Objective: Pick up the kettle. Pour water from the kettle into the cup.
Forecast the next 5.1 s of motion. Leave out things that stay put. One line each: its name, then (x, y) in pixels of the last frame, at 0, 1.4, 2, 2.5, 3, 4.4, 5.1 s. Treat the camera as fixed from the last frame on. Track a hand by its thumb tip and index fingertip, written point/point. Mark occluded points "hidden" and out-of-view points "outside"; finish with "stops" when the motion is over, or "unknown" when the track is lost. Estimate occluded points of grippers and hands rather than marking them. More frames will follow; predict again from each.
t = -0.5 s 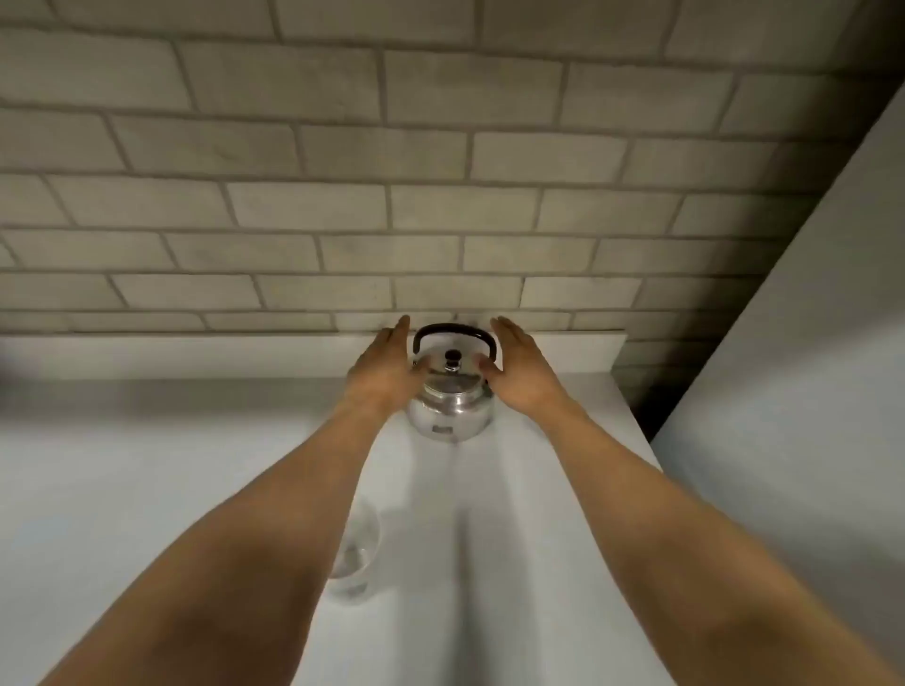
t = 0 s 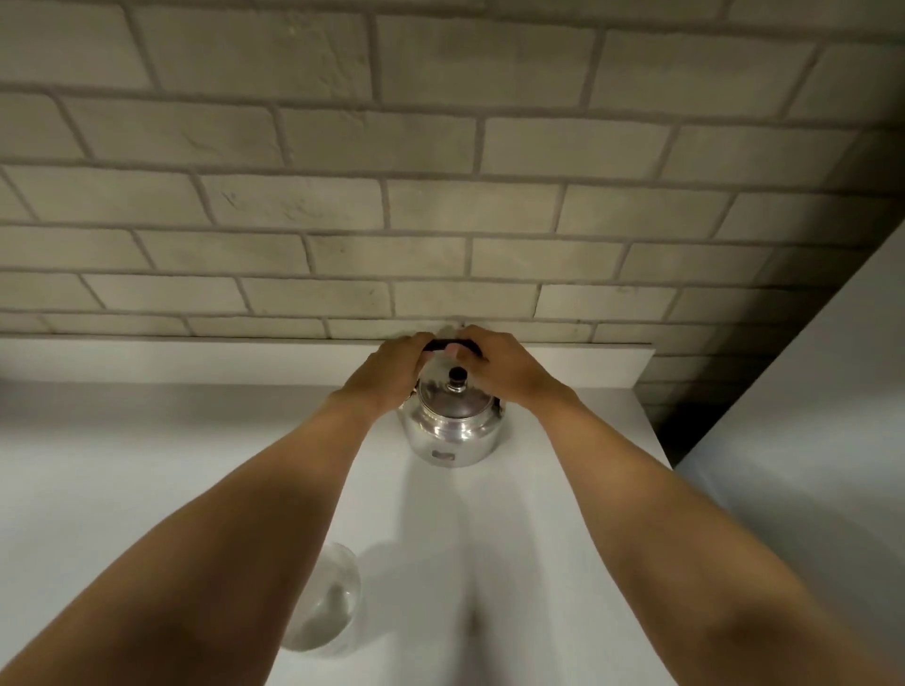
silver kettle with black handle: (454, 416) outside (483, 636) (498, 624) (501, 615) (487, 615) (480, 613)
left hand: (425, 352)/(431, 353) outside/(487, 638) (448, 654)/(417, 552) (454, 645)/(418, 549) (454, 645)/(415, 548) (433, 653)/(403, 554) (423, 647)/(394, 546)
right hand: (451, 346)/(446, 350) (484, 625)/(501, 604) (306, 563)/(358, 508) (272, 591)/(328, 541) (266, 580)/(324, 527) (239, 582)/(303, 527) (243, 579)/(289, 550)

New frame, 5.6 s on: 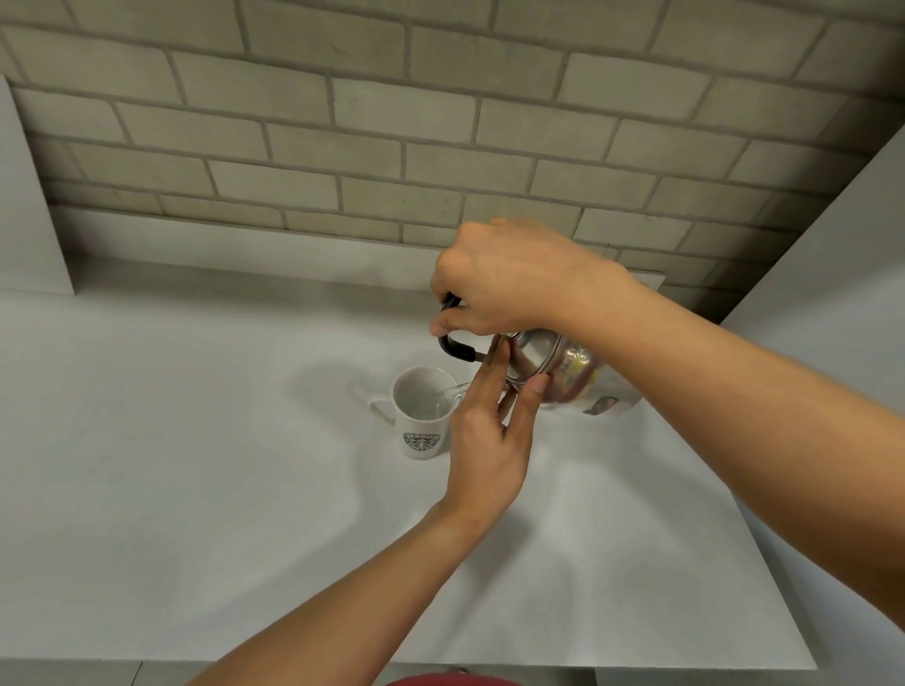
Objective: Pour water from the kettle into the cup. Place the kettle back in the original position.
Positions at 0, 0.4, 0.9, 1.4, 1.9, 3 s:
silver kettle with black handle: (566, 359) (572, 370) (564, 394) (574, 406) (545, 351) (510, 299)
left hand: (536, 372)/(510, 333) (540, 379)/(512, 336) (550, 399)/(527, 348) (539, 335)/(539, 283) (517, 286)/(529, 268) (488, 252)/(498, 243)
right hand: (426, 322)/(463, 299) (438, 318)/(465, 304) (496, 307)/(504, 297) (569, 316)/(570, 305) (601, 299)/(591, 271) (550, 265)/(539, 253)

